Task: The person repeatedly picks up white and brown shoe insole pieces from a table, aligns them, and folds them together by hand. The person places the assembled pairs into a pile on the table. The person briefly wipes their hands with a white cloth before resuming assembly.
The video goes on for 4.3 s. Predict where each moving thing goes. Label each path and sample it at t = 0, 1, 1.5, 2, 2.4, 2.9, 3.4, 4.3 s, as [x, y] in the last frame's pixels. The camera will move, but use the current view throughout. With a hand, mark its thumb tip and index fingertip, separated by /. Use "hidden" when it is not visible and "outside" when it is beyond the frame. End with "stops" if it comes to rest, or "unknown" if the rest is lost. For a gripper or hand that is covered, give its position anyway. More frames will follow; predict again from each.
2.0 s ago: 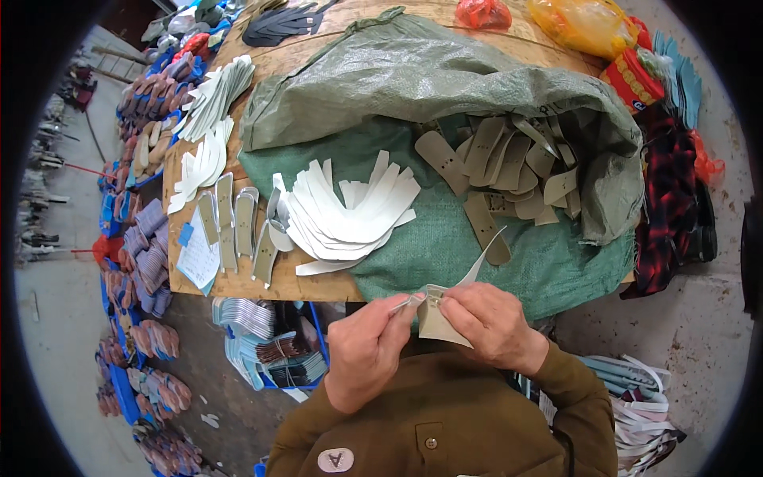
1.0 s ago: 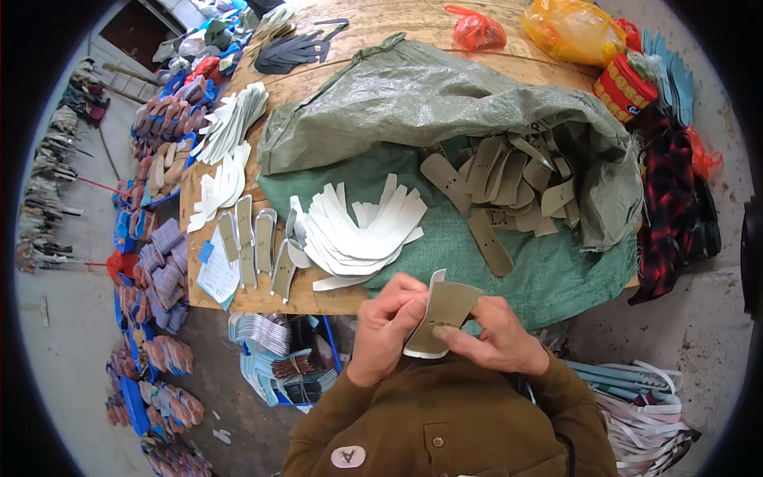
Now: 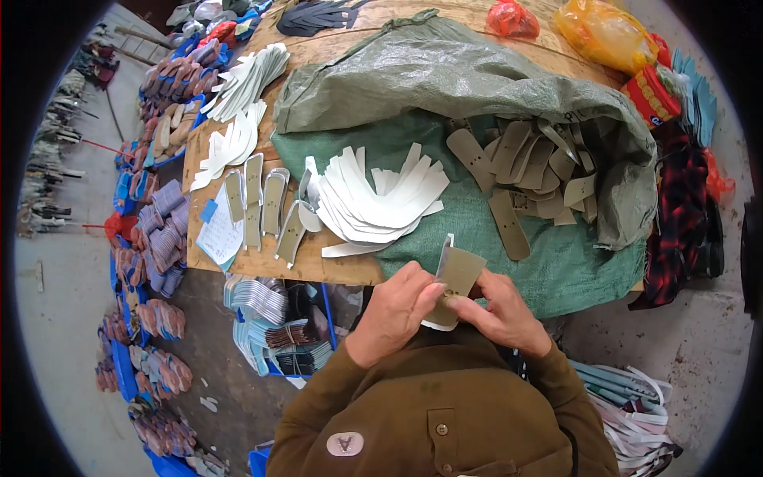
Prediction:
brown insole board: [453, 286] [417, 323] [428, 308] [430, 294] [443, 287] [446, 278] [455, 292] [451, 257]
white curved strip: [444, 258] [442, 274] [451, 269] [449, 273] [457, 279] [455, 269] [466, 262] [456, 252]
left hand: [440, 291]/[434, 287] [425, 304]/[420, 290] [434, 302]/[422, 292] [424, 284]/[420, 279] [428, 278]/[426, 271] [429, 282]/[428, 268] [438, 283]/[435, 278] [443, 273]/[438, 259]
right hand: [455, 304]/[452, 277] [447, 287]/[428, 275] [445, 269]/[436, 264] [461, 273]/[446, 267] [492, 270]/[465, 262] [472, 274]/[455, 263] [498, 241]/[478, 250] [524, 248]/[499, 243]

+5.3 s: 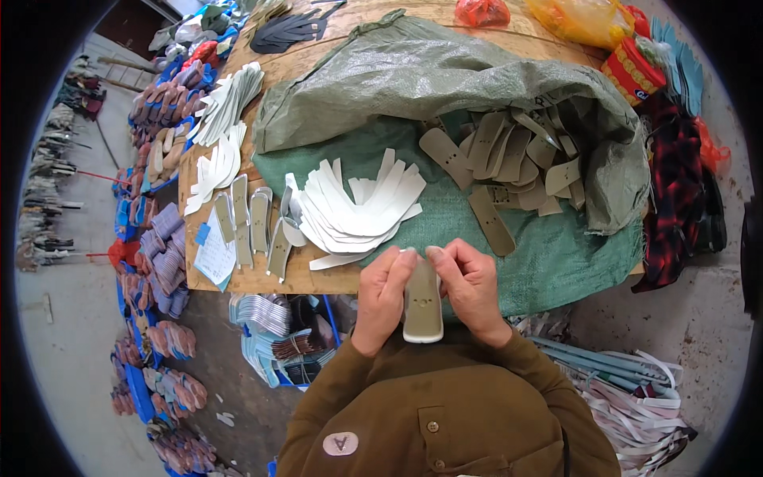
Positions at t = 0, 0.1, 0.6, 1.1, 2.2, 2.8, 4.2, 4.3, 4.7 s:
brown insole board: [422, 301] [420, 295] [448, 283] [436, 306] [450, 295] [439, 289] [242, 181] stops
white curved strip: [422, 339] [419, 332] [475, 318] [438, 326] [436, 293] [444, 280] [240, 164] stops
white curved strip: [291, 210] [291, 210] [291, 210] [291, 210] [291, 210] [291, 210] [291, 210] [291, 210] [251, 211]
left hand: [409, 255]/[415, 270] [399, 242]/[408, 265] [404, 258]/[410, 236] [413, 278]/[410, 277] [441, 296]/[448, 305] [414, 277]/[450, 307] [246, 220]/[230, 215] [267, 224]/[256, 224] [253, 206]/[257, 205]
right hand: [432, 250]/[440, 270] [425, 260]/[435, 274] [447, 276]/[454, 287] [449, 292]/[450, 278] [458, 244]/[445, 255] [466, 249]/[441, 241] [373, 234]/[368, 215] [363, 243]/[355, 220] [366, 264]/[347, 236]

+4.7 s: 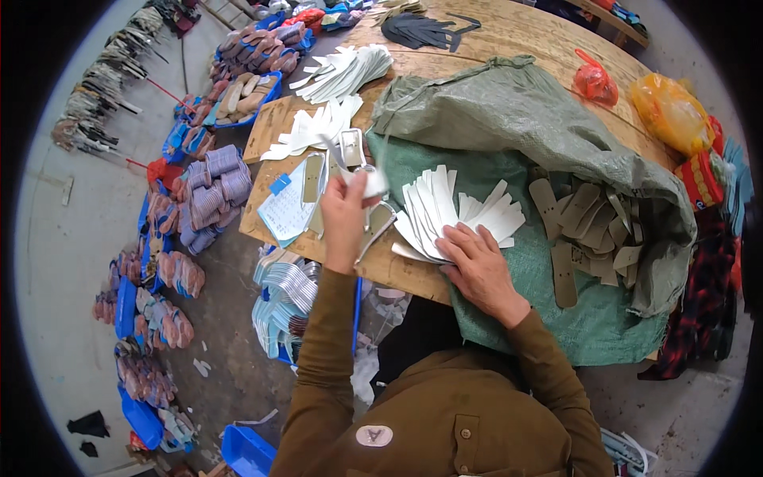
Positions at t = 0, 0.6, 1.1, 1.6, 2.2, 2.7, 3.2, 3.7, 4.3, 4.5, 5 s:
brown insole board: [564, 274] [564, 274] [588, 294] [550, 296] [547, 298] [548, 306] [535, 327] [522, 316] [534, 312] [521, 321] [522, 317]
white curved strip: [367, 181] [493, 302] [503, 292] [503, 294] [508, 287] [513, 281] [547, 306] [548, 300] [532, 285] [524, 288] [521, 290]
left hand: [369, 177]/[370, 178] [480, 297]/[490, 296] [482, 272]/[504, 266] [493, 285]/[514, 277] unknown
right hand: [450, 274]/[446, 243] [537, 299]/[535, 295] [582, 304]/[588, 298] [536, 309]/[550, 287] [533, 311]/[548, 289] [534, 315]/[550, 296] [535, 334]/[544, 319] [515, 330]/[534, 309] [526, 327]/[537, 298] [510, 336]/[521, 308] [521, 330]/[529, 299]

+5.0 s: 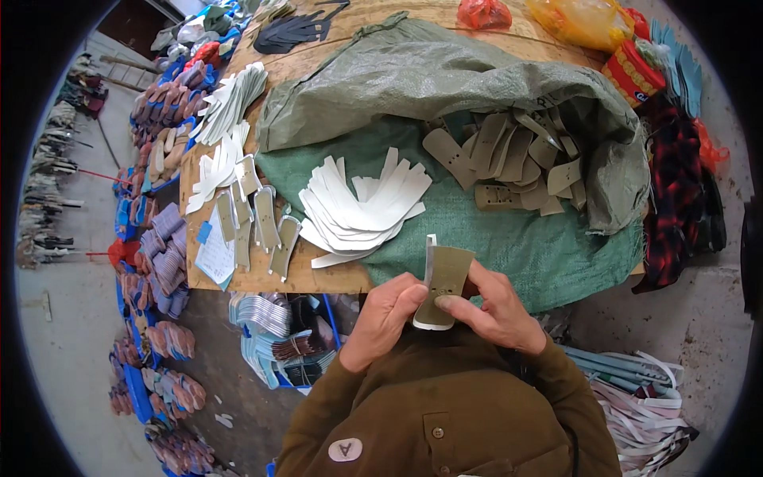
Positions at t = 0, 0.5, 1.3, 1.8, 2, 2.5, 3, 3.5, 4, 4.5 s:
brown insole board: [442, 287] [419, 294] [433, 288] [439, 283] [431, 273] [438, 308] [422, 283] [442, 345] [420, 349] [427, 329]
white curved strip: [429, 260] [432, 236] [452, 261] [453, 270] [440, 263] [455, 312] [438, 320] [460, 360] [422, 344] [456, 325]
left hand: [424, 286]/[425, 295] [418, 287]/[426, 259] [420, 287]/[421, 271] [426, 278]/[422, 269] [423, 275]/[419, 259] [449, 310]/[453, 299] [405, 253]/[427, 266] [431, 343]/[429, 306] [427, 368]/[410, 352] [431, 337]/[420, 354]
right hand: [445, 302]/[444, 266] [449, 295]/[447, 262] [448, 268]/[440, 261] [471, 273]/[453, 263] [498, 250]/[479, 236] [444, 255]/[454, 278] [428, 276]/[431, 267] [447, 325]/[449, 320] [447, 348]/[435, 342] [422, 292]/[421, 309]

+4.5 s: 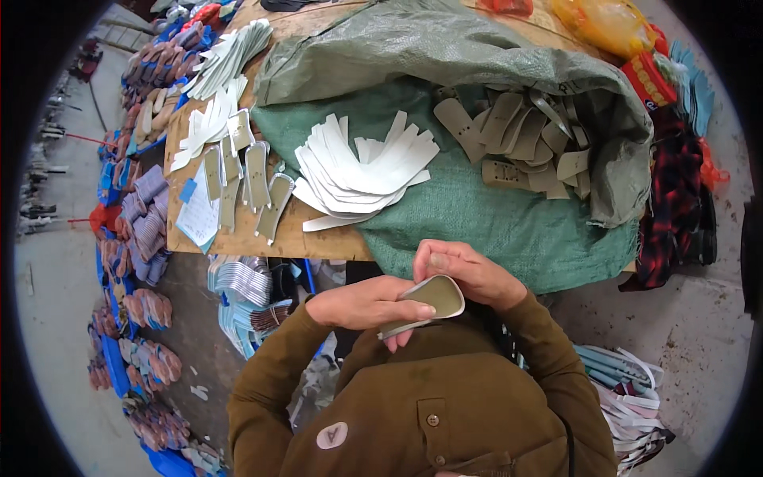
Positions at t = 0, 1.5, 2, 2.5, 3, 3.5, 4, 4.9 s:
brown insole board: [427, 303] [450, 269] [436, 258] [427, 278] [430, 263] [258, 189] [321, 190] [234, 199]
white curved strip: [458, 301] [443, 239] [458, 230] [438, 245] [430, 228] [235, 152] [294, 155] [237, 166]
left hand: [432, 311]/[416, 330] [454, 260]/[462, 273] [461, 285]/[450, 259] [421, 257]/[459, 274] [429, 257]/[450, 286] [236, 182]/[280, 180] [292, 200]/[332, 194] [283, 191]/[267, 173]
right hand: [425, 263]/[421, 281] [457, 217]/[442, 229] [461, 226]/[424, 222] [449, 229]/[439, 236] [443, 234]/[428, 206] [405, 215]/[399, 180] [330, 234]/[341, 258] [379, 191]/[377, 179]

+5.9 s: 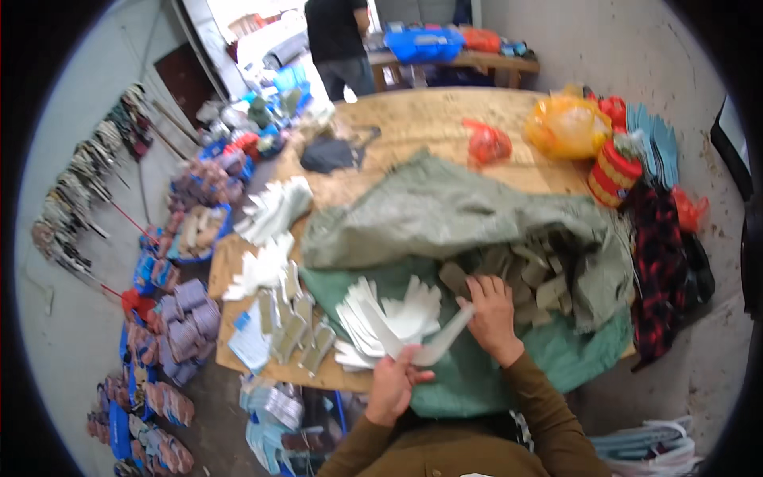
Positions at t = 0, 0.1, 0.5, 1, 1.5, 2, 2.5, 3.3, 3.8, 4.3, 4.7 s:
brown insole board: [454, 279] [453, 276] [456, 280] [483, 286] [516, 323] [513, 338] [518, 344] [456, 343] [456, 348] stops
left hand: [407, 347]/[416, 343] [406, 345]/[417, 339] [399, 350]/[414, 344] [396, 343]/[409, 335] [400, 348]/[415, 336] [391, 349]/[408, 338] [395, 345]/[415, 335] [417, 356]/[439, 345] stops
right hand: [463, 304]/[469, 289] [457, 294]/[467, 280] [459, 295]/[473, 275] [473, 303]/[494, 279] [498, 337]/[526, 310] [513, 345]/[527, 338] [529, 356]/[536, 350] [455, 361]/[460, 330] [452, 364]/[456, 340] stops

